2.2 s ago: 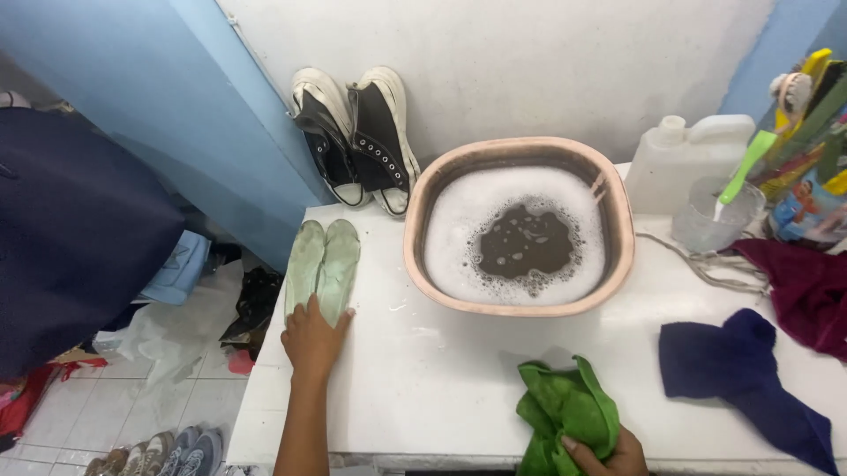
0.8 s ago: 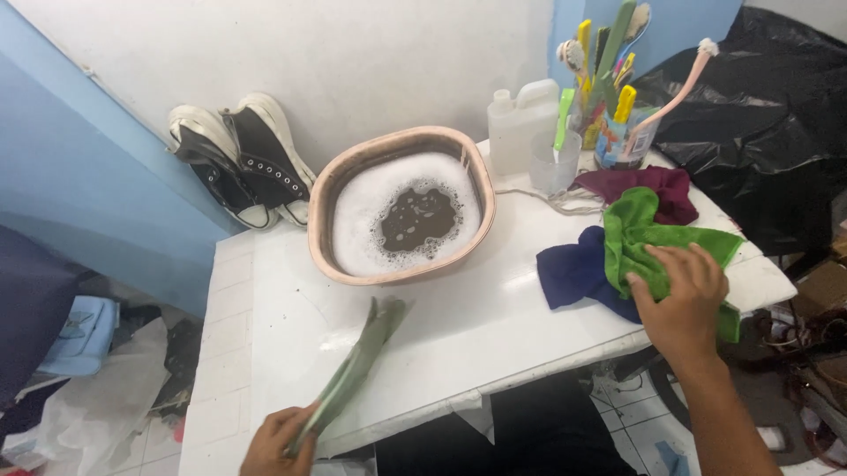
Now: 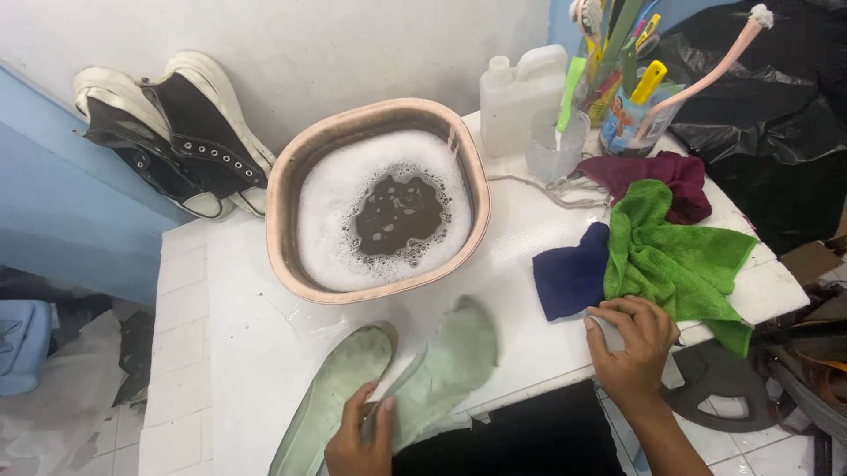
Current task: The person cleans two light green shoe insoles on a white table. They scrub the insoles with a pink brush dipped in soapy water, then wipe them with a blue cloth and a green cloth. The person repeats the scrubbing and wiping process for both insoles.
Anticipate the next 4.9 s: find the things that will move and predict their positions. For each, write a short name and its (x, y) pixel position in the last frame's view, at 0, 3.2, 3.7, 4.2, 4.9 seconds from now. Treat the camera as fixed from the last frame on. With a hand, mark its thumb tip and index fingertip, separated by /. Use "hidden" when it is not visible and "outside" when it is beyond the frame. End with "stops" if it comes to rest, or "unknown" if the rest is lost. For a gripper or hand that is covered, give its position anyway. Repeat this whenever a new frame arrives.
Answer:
light green insole: (434, 374) (447, 357) stops
pink long-handled brush: (705, 79) (763, 97) (740, 130) (751, 103) (778, 77)
right hand: (590, 320)/(591, 313) (800, 88)/(797, 97) (769, 153)/(782, 133) (806, 120)/(783, 101) (845, 72)/(813, 68)

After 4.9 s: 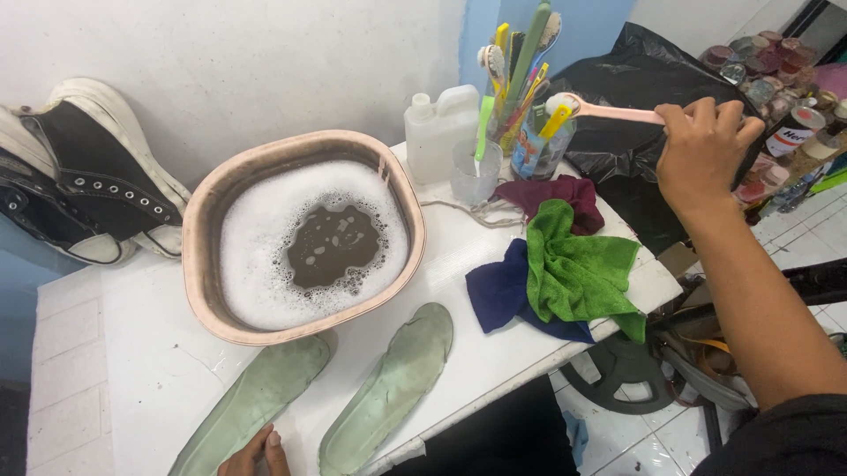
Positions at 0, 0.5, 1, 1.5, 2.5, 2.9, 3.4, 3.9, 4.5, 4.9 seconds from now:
light green insole: (392, 389) (392, 389) (392, 389) (392, 389) (392, 389) (392, 389) (392, 389) (397, 376) (404, 366) (406, 369)
pink long-handled brush: (635, 116) (633, 121) (624, 129) (618, 138) (622, 136) (642, 138) (465, 347) (458, 351) (437, 368) (443, 379)
left hand: (270, 433)/(271, 429) (272, 430)/(272, 426) (271, 430)/(272, 424) (270, 432)/(272, 425) (265, 432)/(270, 428) (280, 436)/(278, 428) (354, 467)/(316, 435) (360, 453)/(325, 424) (389, 445)/(343, 431) (391, 445)/(347, 436)
right hand: (678, 114)/(657, 111) (678, 122)/(657, 116) (652, 139)/(638, 137) (638, 147)/(636, 154) (637, 153)/(635, 156) (654, 146)/(656, 148) (487, 346)/(482, 335) (466, 354)/(466, 346) (458, 379)/(444, 367) (461, 371)/(447, 363)

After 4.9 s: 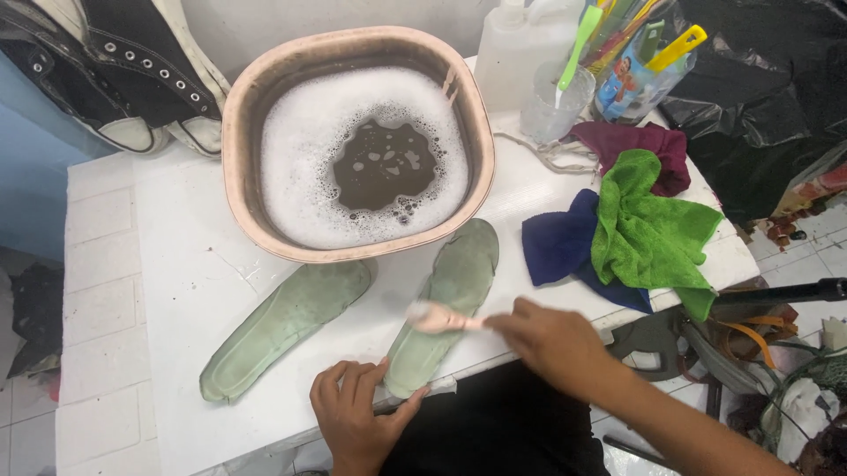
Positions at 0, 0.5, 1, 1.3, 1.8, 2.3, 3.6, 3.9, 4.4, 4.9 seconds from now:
pink long-handled brush: (487, 325) (482, 329) (510, 295) (512, 295) (482, 348) (487, 333) (483, 336) (479, 342) (470, 355) (481, 343)
left hand: (426, 380)/(384, 364) (428, 383)/(398, 369) (425, 382)/(398, 368) (422, 386)/(405, 370) (420, 380)/(414, 378) (423, 381)/(415, 380) (424, 385)/(414, 380) (414, 378)/(415, 377) stops
right hand: (508, 321)/(493, 310) (498, 335)/(484, 319) (516, 312)/(486, 293) (516, 307)/(492, 293) (486, 342)/(469, 333) (484, 341)/(462, 322) (483, 332)/(473, 326) (484, 334)/(461, 323) (474, 337)/(450, 326) (477, 340)/(454, 325)

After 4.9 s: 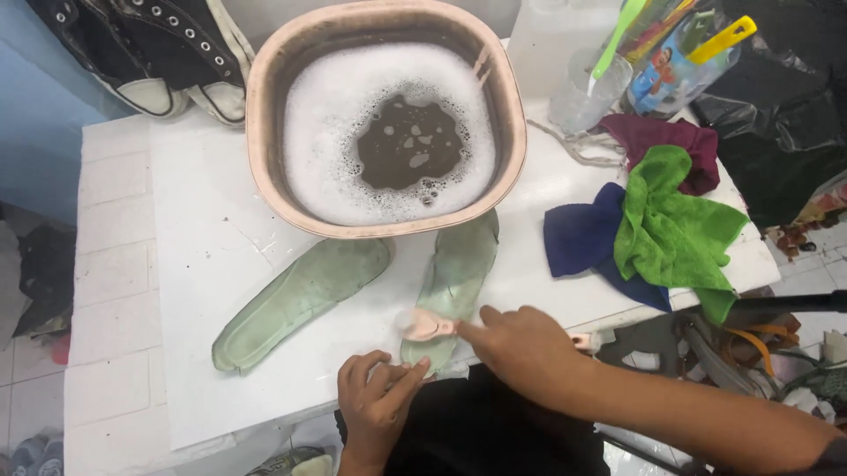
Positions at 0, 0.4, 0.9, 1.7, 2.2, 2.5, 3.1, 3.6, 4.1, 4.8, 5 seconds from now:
pink long-handled brush: (492, 333) (507, 281) (508, 269) (494, 329) (499, 326) (501, 307) (514, 285) (498, 333) (500, 339) (513, 289) (506, 297)
left hand: (423, 366)/(426, 361) (416, 373)/(412, 373) (415, 370)/(408, 371) (419, 369)/(414, 374) (417, 367)/(411, 375) (423, 371)/(411, 376) (421, 368)/(406, 354) (423, 365)/(401, 346) (418, 364)/(401, 345) stops
right hand: (488, 329)/(466, 313) (499, 281)/(487, 277) (484, 277)/(496, 268) (480, 321)/(490, 329) (485, 315)/(493, 322) (471, 317)/(495, 313) (486, 288)/(509, 288) (489, 330)/(483, 328) (503, 332)/(495, 329) (502, 308)/(503, 308) (493, 310)/(491, 313)

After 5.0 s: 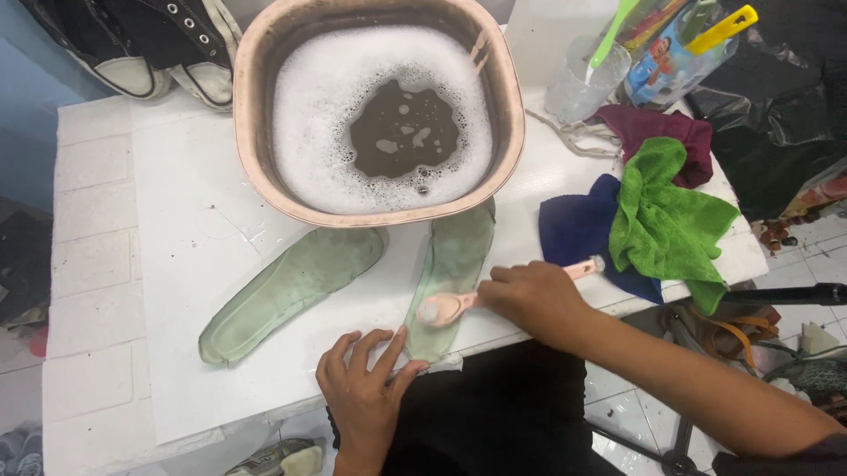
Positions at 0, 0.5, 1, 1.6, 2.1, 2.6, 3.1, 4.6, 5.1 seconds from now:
pink long-handled brush: (506, 291) (500, 276) (508, 267) (502, 319) (528, 310) (539, 288) (548, 271) (511, 269) (508, 272)
right hand: (492, 304)/(490, 307) (484, 296)/(477, 299) (491, 291)/(482, 287) (484, 319)/(494, 322) (500, 319)/(513, 321) (524, 309)/(514, 303) (518, 281)/(528, 284) (497, 261)/(489, 258) (497, 267)/(495, 265)

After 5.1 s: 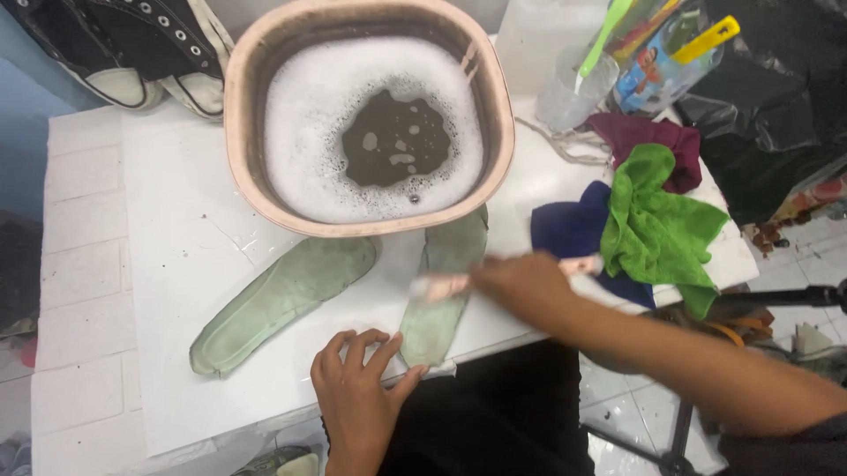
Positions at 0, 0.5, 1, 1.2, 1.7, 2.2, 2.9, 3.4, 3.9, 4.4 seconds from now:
pink long-handled brush: (503, 276) (543, 240) (514, 325) (512, 328) (546, 316) (550, 326) (561, 289) (556, 300) (567, 308) (536, 336)
left hand: (422, 370)/(399, 342) (422, 370)/(400, 340) (416, 351)/(405, 329) (417, 350)/(408, 322) (419, 355)/(423, 340) stops
right hand: (492, 272)/(490, 270) (510, 236)/(525, 241) (493, 327)/(493, 322) (515, 331)/(480, 317) (515, 328)/(483, 309) (524, 348)/(489, 326) (544, 314)/(498, 291) (542, 322)/(491, 299) (552, 328)/(503, 305) (520, 345)/(479, 330)

